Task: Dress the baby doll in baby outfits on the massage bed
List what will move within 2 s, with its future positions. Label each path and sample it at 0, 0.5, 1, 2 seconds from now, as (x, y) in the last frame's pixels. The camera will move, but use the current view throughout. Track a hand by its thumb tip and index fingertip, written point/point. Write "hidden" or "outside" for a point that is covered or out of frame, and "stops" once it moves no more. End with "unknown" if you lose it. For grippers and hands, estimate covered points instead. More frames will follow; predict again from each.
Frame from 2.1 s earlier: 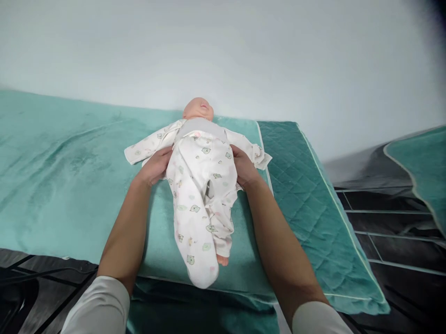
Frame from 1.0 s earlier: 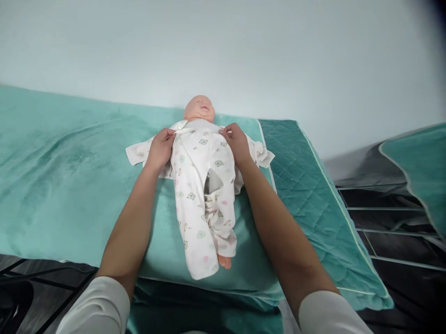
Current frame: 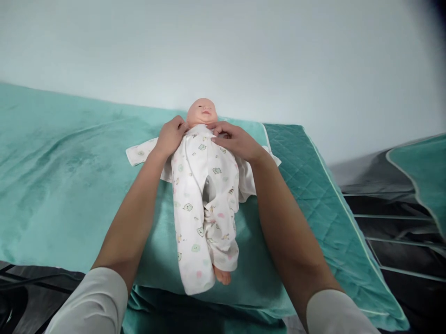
left hand: (188, 125)/(184, 131) (195, 140)/(185, 143) (191, 131)/(184, 134) (182, 140)/(188, 131)
right hand: (210, 141)/(217, 140) (213, 132)/(217, 134) (216, 138)/(223, 147) (220, 133)/(210, 132)

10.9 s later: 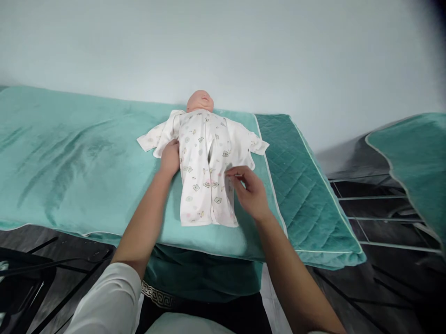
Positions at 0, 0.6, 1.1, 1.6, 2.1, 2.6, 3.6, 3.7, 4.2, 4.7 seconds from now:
white printed baby pants: (206, 171) (205, 164) (213, 164) (214, 175) stops
white printed long-sleeve baby shirt: (203, 135) (203, 135) (203, 135) (203, 135) (204, 143) (208, 140) (208, 146) (207, 148) stops
left hand: (186, 149)/(187, 152) (199, 159)/(200, 152) (198, 156)/(197, 151) (175, 178)/(180, 182) (165, 158)/(157, 152) (191, 141)/(182, 146) (205, 107)/(205, 114) (203, 111)/(204, 114) (203, 108)/(202, 109) (208, 112)/(206, 113)
right hand: (235, 177)/(228, 175) (211, 171)/(208, 166) unknown

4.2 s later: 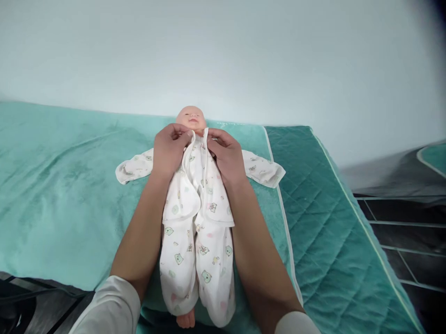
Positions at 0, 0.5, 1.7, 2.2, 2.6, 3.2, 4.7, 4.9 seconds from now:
left hand: (191, 133)/(190, 134) (198, 138)/(196, 138) (191, 158)/(192, 154) (194, 160)/(194, 158) (195, 161)/(192, 162) (191, 158)/(190, 162) (189, 161)/(189, 168) (188, 164)/(187, 167)
right hand: (205, 137)/(202, 133) (198, 146)/(198, 141) (197, 163)/(204, 165) (200, 160)/(207, 169) (208, 153)/(210, 161) (201, 160)/(199, 157) (193, 176)/(192, 154) (198, 180)/(203, 176)

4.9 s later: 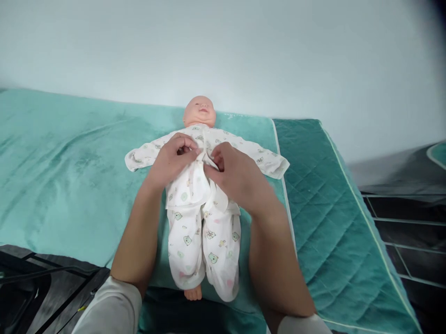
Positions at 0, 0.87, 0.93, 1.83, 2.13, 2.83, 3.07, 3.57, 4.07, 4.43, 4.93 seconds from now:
white printed long-sleeve baby shirt: (203, 169) (204, 169) (204, 169) (203, 168) (203, 168) (200, 166) (199, 161) (194, 157) (200, 158) (203, 160) (202, 151)
left hand: (198, 151)/(197, 154) (209, 159)/(205, 161) (208, 159)/(204, 160) (204, 163)/(198, 158) (203, 164)/(200, 163) (185, 142)/(193, 137) (157, 162)/(160, 146) (125, 167)/(127, 151) (133, 173)/(140, 164) (175, 165)/(179, 167) (178, 161)/(177, 154)
right hand: (207, 167)/(213, 163) (206, 148)/(216, 169) (205, 148)/(215, 170) (198, 162)/(203, 159) (201, 163)/(203, 158) (208, 148)/(202, 135) (233, 165)/(230, 148) (277, 171)/(266, 159) (249, 175)/(246, 176) (232, 181)/(227, 176) (232, 169)/(236, 161)

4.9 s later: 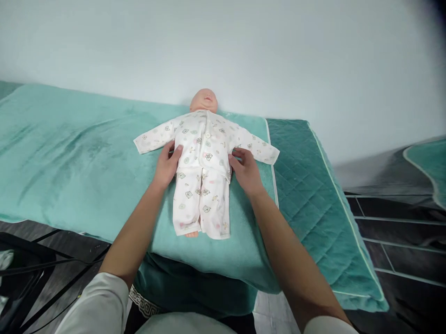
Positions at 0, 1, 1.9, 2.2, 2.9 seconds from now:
left hand: (182, 145)/(181, 142) (178, 174)/(181, 174) (166, 159)/(166, 171) (165, 159)/(166, 170) (75, 212)/(71, 210)
right hand: (228, 155)/(232, 150) (221, 178)/(222, 184) (191, 243)/(189, 246) (215, 244)/(217, 234) (240, 240)/(240, 235)

